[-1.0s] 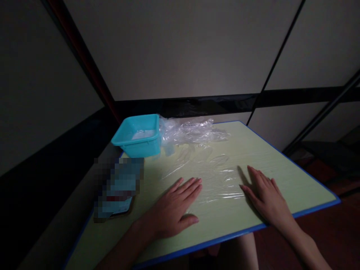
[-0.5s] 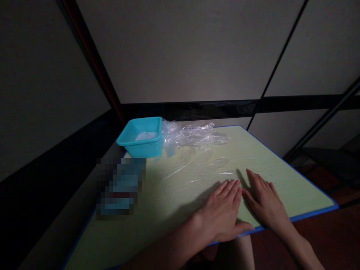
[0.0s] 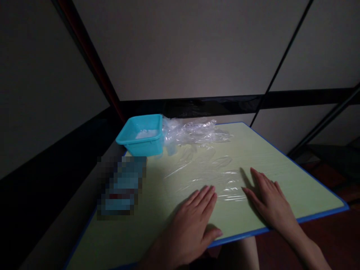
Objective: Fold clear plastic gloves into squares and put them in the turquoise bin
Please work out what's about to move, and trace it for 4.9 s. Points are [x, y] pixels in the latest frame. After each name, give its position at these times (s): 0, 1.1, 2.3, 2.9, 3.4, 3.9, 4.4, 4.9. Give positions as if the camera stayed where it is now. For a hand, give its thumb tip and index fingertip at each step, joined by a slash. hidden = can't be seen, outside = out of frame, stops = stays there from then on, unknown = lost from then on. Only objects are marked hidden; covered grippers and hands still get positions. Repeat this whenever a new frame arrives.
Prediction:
clear plastic glove: [205, 177] [205, 177] [207, 181] [225, 211] [216, 195] [203, 185] stops
left hand: [219, 235]/[220, 197] [189, 231]/[199, 209] [179, 215]/[188, 218] [173, 168]/[170, 177] [173, 165]/[175, 167] [173, 166]/[176, 159] [219, 176]/[211, 159] [197, 179]/[192, 163]
right hand: [246, 188]/[250, 170] [254, 206]/[237, 203] [260, 185]/[250, 185] [307, 143]/[302, 151] [225, 158]/[227, 157] [220, 143]/[217, 143] [215, 166]/[208, 154] [214, 165]/[207, 152]

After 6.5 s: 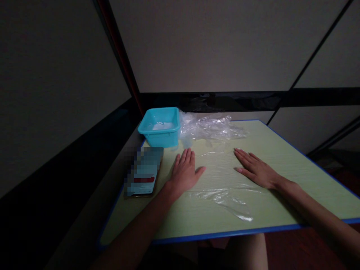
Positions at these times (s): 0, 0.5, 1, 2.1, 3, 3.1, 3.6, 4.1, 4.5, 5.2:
left hand: [203, 168]/[193, 153] [254, 169]/[240, 152] [235, 169]/[223, 153] [219, 171]/[208, 155] unknown
right hand: [236, 170]/[233, 152] [240, 170]/[233, 153] [238, 170]/[234, 153] [250, 166]/[246, 149] [230, 201]/[230, 169] [234, 204]/[233, 171] unknown

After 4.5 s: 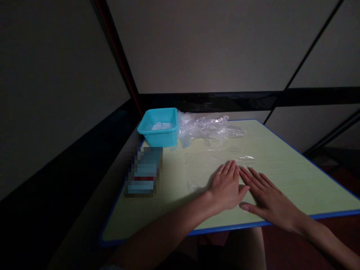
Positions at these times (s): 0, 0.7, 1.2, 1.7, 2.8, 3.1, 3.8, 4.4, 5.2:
left hand: [251, 186]/[239, 166] [197, 184]/[194, 164] [195, 195]/[202, 184] [191, 195]/[198, 178] [229, 205]/[227, 180] [231, 204]/[226, 181] [216, 205]/[216, 182] [205, 207]/[206, 184] [199, 212]/[204, 188]

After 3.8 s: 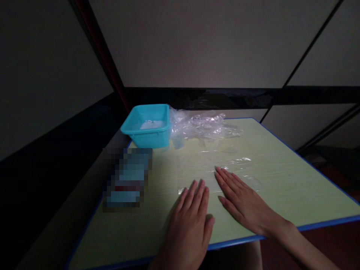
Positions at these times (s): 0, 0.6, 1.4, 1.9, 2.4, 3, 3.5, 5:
left hand: [211, 216]/[211, 189] [198, 219]/[200, 191] [192, 224]/[198, 196] [193, 225]/[198, 197] [193, 225]/[198, 196] [192, 225]/[198, 197] [192, 225]/[199, 197] [201, 219]/[193, 188]

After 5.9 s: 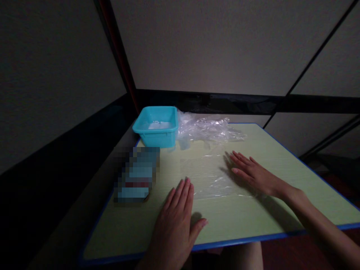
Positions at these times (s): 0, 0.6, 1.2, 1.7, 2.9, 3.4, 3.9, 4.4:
left hand: [204, 219]/[196, 187] [190, 216]/[191, 183] [186, 209]/[183, 179] [210, 165]/[206, 146] [234, 173]/[229, 158] [227, 171]/[223, 158] [206, 167]/[205, 154] [201, 177]/[211, 168]
right hand: [233, 172]/[228, 156] [223, 150]/[219, 152] [226, 147]/[224, 147] [227, 151]/[227, 137] [240, 164]/[235, 163] [239, 164]/[235, 162] [240, 164]/[235, 162] [245, 157]/[241, 154]

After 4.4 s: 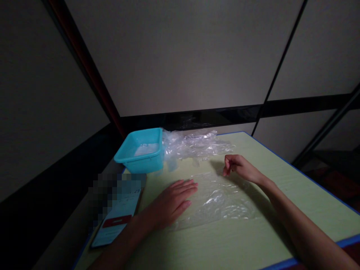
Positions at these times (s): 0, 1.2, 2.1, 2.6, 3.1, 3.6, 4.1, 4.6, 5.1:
clear plastic glove: [209, 198] [211, 208] [209, 210] [209, 209] [210, 209] [211, 212] [210, 214] [212, 214] [211, 217]
left hand: [190, 203]/[200, 190] [215, 254]/[219, 230] [187, 196]/[196, 183] [177, 189]/[184, 179] [196, 189]/[203, 194] [195, 186]/[203, 194] [196, 188]/[204, 196] [192, 193]/[200, 199] [193, 193]/[199, 194]
right hand: [234, 172]/[229, 169] [214, 181]/[203, 175] [221, 164]/[210, 160] [218, 165]/[208, 159] [207, 176]/[196, 166] [207, 183]/[195, 168] [207, 184]/[194, 174] [218, 194]/[200, 177] [215, 182]/[201, 172]

